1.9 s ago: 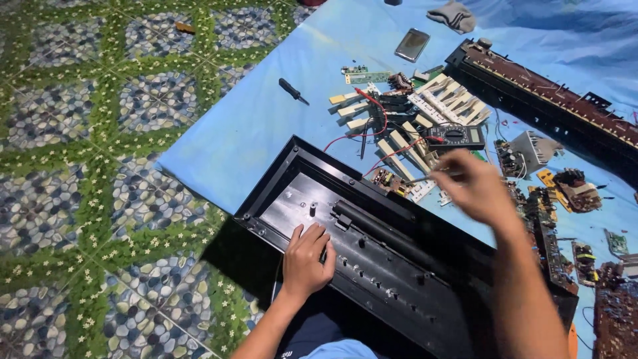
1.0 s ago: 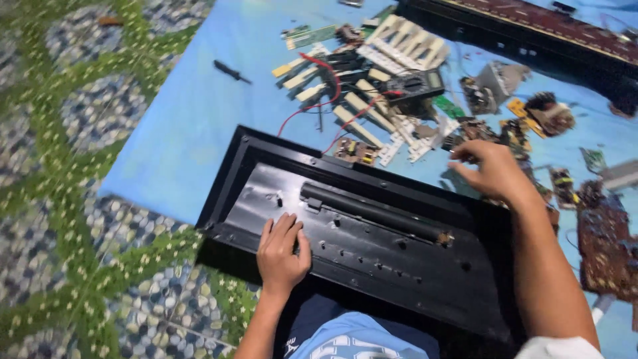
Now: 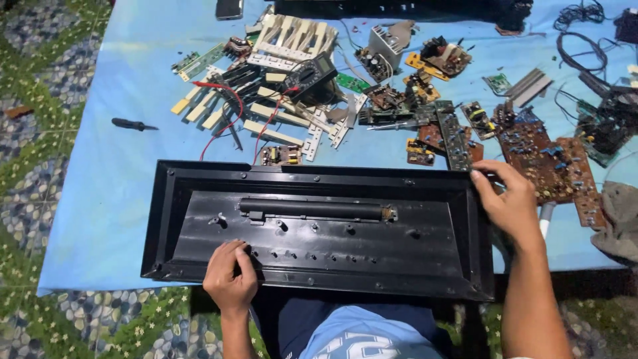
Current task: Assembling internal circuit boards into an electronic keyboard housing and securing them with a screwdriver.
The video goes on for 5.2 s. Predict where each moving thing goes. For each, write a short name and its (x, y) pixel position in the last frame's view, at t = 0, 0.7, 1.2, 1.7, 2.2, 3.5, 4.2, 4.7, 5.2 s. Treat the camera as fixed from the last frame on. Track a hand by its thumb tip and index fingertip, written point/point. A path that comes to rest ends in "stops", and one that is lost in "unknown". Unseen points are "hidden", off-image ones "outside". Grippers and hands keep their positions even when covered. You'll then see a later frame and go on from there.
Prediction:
large brown circuit board: (533, 160) (537, 161) (551, 155) (417, 171) (296, 230) (224, 191) (228, 185) stops
left hand: (238, 250)/(244, 245) (237, 249)/(244, 244) (237, 251)/(244, 247) (254, 220)/(243, 194) (254, 236)/(271, 238) (150, 200)/(202, 200) (160, 182)/(190, 211) (186, 183)/(204, 206) (185, 186)/(203, 207)
right hand: (478, 177)/(479, 166) (518, 198)/(576, 178) (536, 191)/(603, 166) (445, 225)/(490, 162) (360, 243)/(336, 174) (269, 212)/(252, 161) (267, 208)/(261, 167) (265, 210)/(262, 167) (264, 212)/(259, 175)

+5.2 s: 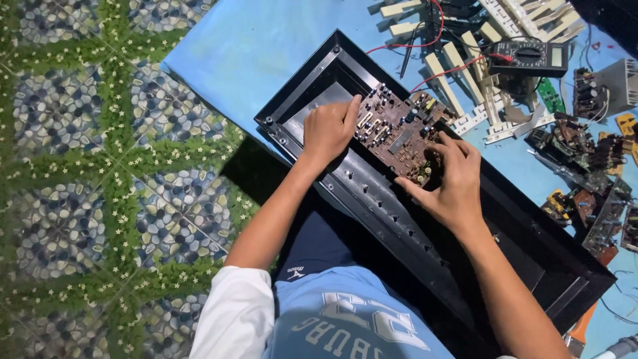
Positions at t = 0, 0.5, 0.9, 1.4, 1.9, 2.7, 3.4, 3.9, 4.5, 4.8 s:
left hand: (357, 99)/(346, 128) (361, 107)/(348, 128) (353, 98)/(349, 123) (315, 103)/(325, 111) (345, 148)/(357, 105) (347, 134)/(358, 98) (349, 133)/(358, 96) (349, 141)/(362, 99) (345, 135)/(367, 95) (345, 135)/(367, 96)

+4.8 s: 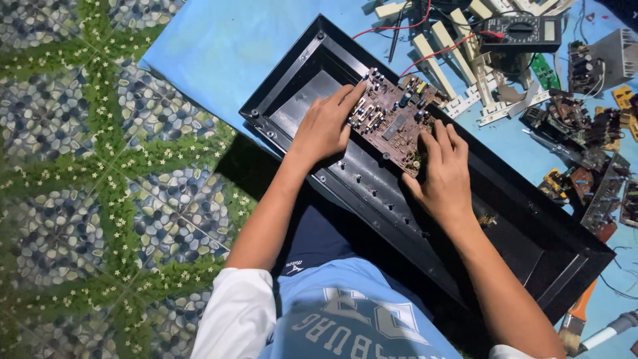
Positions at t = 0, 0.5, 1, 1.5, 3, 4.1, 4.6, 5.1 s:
large brown circuit board: (395, 119) (394, 119) (394, 120) (396, 122) (381, 120) (375, 124) stops
left hand: (342, 125)/(363, 83) (341, 121)/(365, 81) (341, 118)/(362, 70) (341, 120)/(364, 74) (334, 127)/(340, 96) (326, 124)/(320, 96) (328, 125)/(324, 109) (326, 126)/(323, 108)
right hand: (403, 175)/(424, 133) (403, 174)/(424, 133) (402, 173)/(429, 126) (416, 173)/(440, 141) (389, 118)/(387, 94) (360, 96)/(353, 84) (359, 95)/(355, 88) (364, 94)/(364, 90)

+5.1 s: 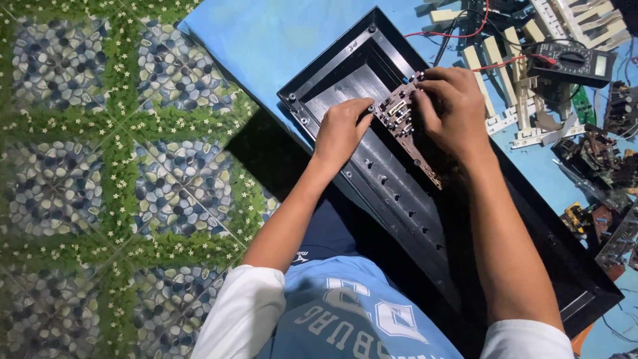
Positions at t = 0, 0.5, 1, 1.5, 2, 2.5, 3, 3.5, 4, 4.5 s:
large brown circuit board: (425, 132) (428, 130) (430, 131) (430, 131) (434, 131) (436, 134) stops
left hand: (370, 119)/(371, 100) (367, 124)/(380, 96) (375, 127)/(382, 93) (372, 130)/(383, 92) (373, 128)/(384, 92) (381, 124)/(389, 93) (374, 127)/(387, 93) (372, 132)/(387, 85) (365, 134)/(370, 109) (361, 131)/(368, 125)
right hand: (421, 93)/(422, 88) (471, 151)/(473, 136) (467, 161)/(471, 141) (468, 161)/(474, 138) (435, 205)/(469, 168) (444, 199)/(468, 174) (449, 195)/(468, 175) (458, 204)/(472, 183) (465, 210)/(478, 187) (486, 263)/(502, 241)

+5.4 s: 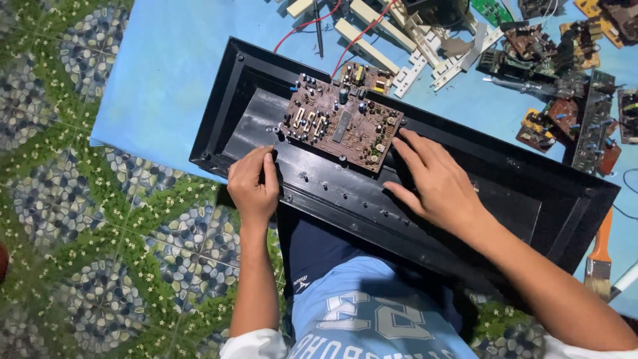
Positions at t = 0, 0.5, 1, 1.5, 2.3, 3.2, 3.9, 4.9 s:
left hand: (267, 155)/(273, 148) (266, 154)/(272, 148) (265, 155)/(270, 149) (265, 154)/(271, 149) (265, 155)/(269, 151) (320, 167)/(320, 154) (324, 166)/(326, 158) (332, 168)/(329, 161)
right hand: (388, 180)/(394, 138) (372, 174)/(383, 135) (363, 171)/(366, 131) (366, 170)/(368, 134) (365, 169)/(367, 133) (345, 160)/(344, 145) (343, 159)/(342, 145) (344, 155)/(338, 146)

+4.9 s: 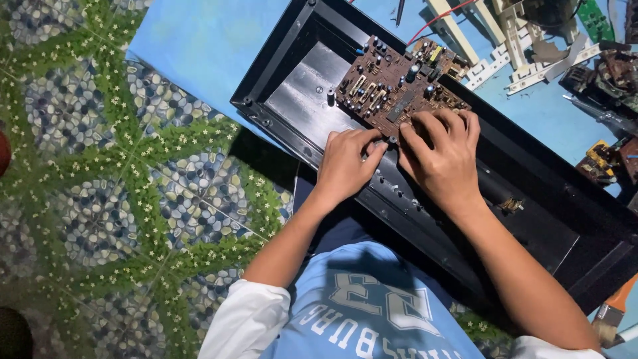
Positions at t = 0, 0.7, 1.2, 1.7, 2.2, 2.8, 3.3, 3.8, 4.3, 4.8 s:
left hand: (383, 147)/(381, 138) (335, 85)/(324, 80) (339, 79)/(341, 81) (342, 80)/(341, 92) (346, 87)/(345, 76) (336, 89)/(345, 76) stops

